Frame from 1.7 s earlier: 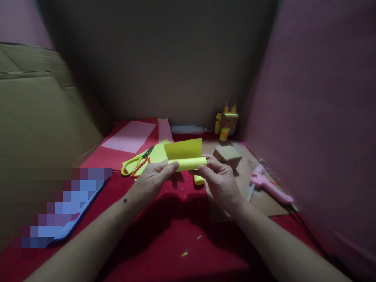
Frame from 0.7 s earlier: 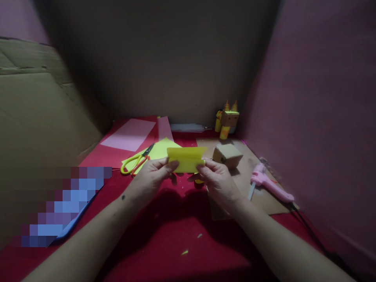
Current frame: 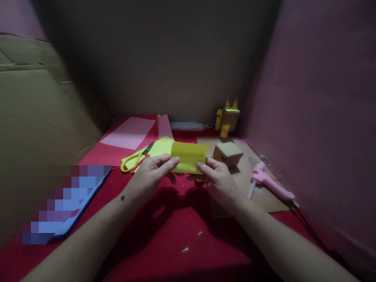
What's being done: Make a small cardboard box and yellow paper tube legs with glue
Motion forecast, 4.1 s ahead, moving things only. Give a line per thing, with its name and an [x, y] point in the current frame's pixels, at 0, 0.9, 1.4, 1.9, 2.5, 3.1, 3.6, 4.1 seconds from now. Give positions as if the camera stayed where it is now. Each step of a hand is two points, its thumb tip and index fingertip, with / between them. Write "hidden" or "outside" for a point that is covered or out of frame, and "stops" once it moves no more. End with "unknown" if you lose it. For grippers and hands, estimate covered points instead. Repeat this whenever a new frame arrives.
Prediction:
yellow paper sheet rolled into a tube: [189, 158] [188, 158] [188, 170] [189, 171] [191, 173] [191, 169] [189, 167] [185, 162]
left hand: [181, 160]/[182, 170] [181, 163]/[176, 162] [183, 166]/[187, 165] [180, 165]/[186, 165] [179, 173]/[187, 170] [172, 156]/[171, 165] [183, 169]/[174, 179] [180, 162]/[165, 174]
right hand: [196, 164]/[190, 159] [199, 160]/[193, 167] [198, 162]/[192, 171] [198, 165]/[196, 163] [201, 159]/[196, 160] [199, 161]/[194, 160] [198, 161]/[193, 161] [193, 165]/[191, 169]

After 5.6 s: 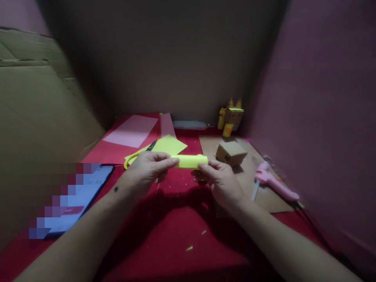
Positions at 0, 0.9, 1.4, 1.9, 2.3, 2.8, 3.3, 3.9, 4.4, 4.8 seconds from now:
yellow paper sheet rolled into a tube: [189, 161] [208, 146] [203, 154] [199, 155] [199, 155] [201, 154] [201, 154] [198, 155] [197, 158] [193, 166]
yellow paper tube: hidden hidden [171, 156] [189, 161] [193, 163] [194, 161] [181, 163] [172, 152] [201, 173] [201, 173]
right hand: [198, 164]/[196, 165] [216, 152]/[215, 148] [213, 157]/[212, 155] [205, 162]/[200, 155] [205, 162]/[203, 160] [205, 162]/[199, 156] [208, 160]/[204, 154] [208, 158]/[208, 155] [205, 161]/[205, 158] [202, 165]/[198, 165]

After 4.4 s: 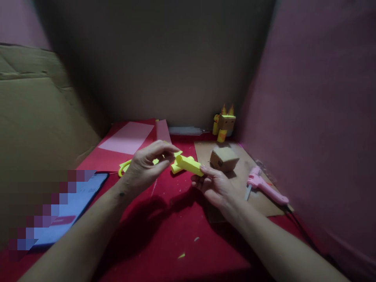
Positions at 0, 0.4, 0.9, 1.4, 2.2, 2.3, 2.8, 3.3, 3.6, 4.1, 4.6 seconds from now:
yellow paper sheet rolled into a tube: [190, 165] [187, 172] [182, 163] [188, 168] [190, 173] [189, 172] [184, 168] [184, 167] stops
left hand: [174, 157]/[178, 151] [171, 166]/[183, 165] [175, 164]/[181, 160] [182, 168]/[187, 162] [187, 177]/[195, 167] [186, 177]/[194, 167] [186, 172]/[189, 160] [186, 173]/[189, 161] [188, 174]/[191, 161] [188, 173]/[189, 158] [188, 173]/[192, 162]
right hand: [198, 168]/[198, 164] [195, 171]/[191, 171] [198, 165]/[197, 166] [202, 166]/[200, 167] [201, 170]/[199, 168] [202, 169]/[203, 168] [202, 169]/[200, 160] [203, 166]/[199, 164] [207, 164]/[201, 165] [206, 164]/[206, 169] [205, 168]/[205, 169]

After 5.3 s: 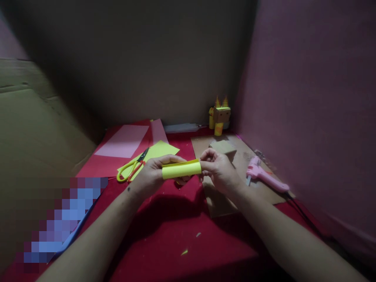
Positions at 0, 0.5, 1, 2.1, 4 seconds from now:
yellow paper sheet rolled into a tube: [182, 169] [182, 171] [183, 169] [191, 175] [188, 180]
pink hot glue gun: [263, 175] [263, 175] [263, 175] [263, 175] [227, 190]
left hand: [182, 174]/[187, 164] [184, 173]/[187, 167] [178, 170]/[183, 164] [185, 174]/[193, 169] [176, 178]/[189, 174]
right hand: [198, 166]/[202, 159] [196, 171]/[184, 164] [197, 170]/[185, 163] [207, 172]/[193, 165] [226, 206]/[218, 210]

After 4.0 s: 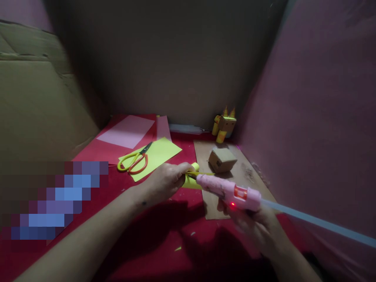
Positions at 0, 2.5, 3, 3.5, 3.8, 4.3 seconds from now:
yellow paper sheet rolled into a tube: [192, 180] [198, 179] [198, 179] [198, 178] [197, 174] [199, 174]
pink hot glue gun: [231, 193] [250, 197] [254, 197] [257, 196] [255, 184] [265, 187]
left hand: [180, 176]/[192, 174] [182, 173]/[193, 174] [183, 173]/[193, 174] [183, 173]/[193, 173] [185, 171]/[193, 171] [189, 171]/[196, 171]
right hand: [229, 208]/[219, 211] [242, 206]/[231, 186] [247, 207]/[237, 190] [250, 208]/[239, 186] [257, 194]/[253, 176] [240, 182]/[232, 168]

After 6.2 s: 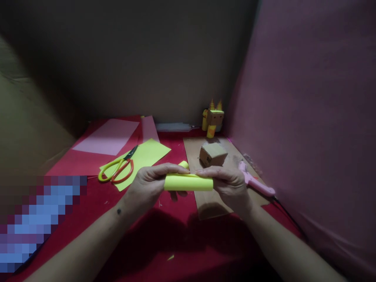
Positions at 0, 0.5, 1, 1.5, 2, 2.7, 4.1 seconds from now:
yellow paper sheet rolled into a tube: [189, 183] [188, 184] [192, 187] [191, 188] [193, 189] [196, 188] [183, 186]
left hand: [182, 182]/[188, 173] [181, 182]/[189, 175] [175, 180]/[188, 178] [174, 179]/[186, 177] [178, 184]/[191, 177] [177, 181]/[190, 179] [172, 179]/[183, 180]
right hand: [204, 180]/[199, 175] [202, 182]/[189, 171] [205, 184]/[193, 175] [200, 188]/[195, 177] [201, 188]/[197, 179] [201, 187]/[196, 178] [189, 194]/[182, 176]

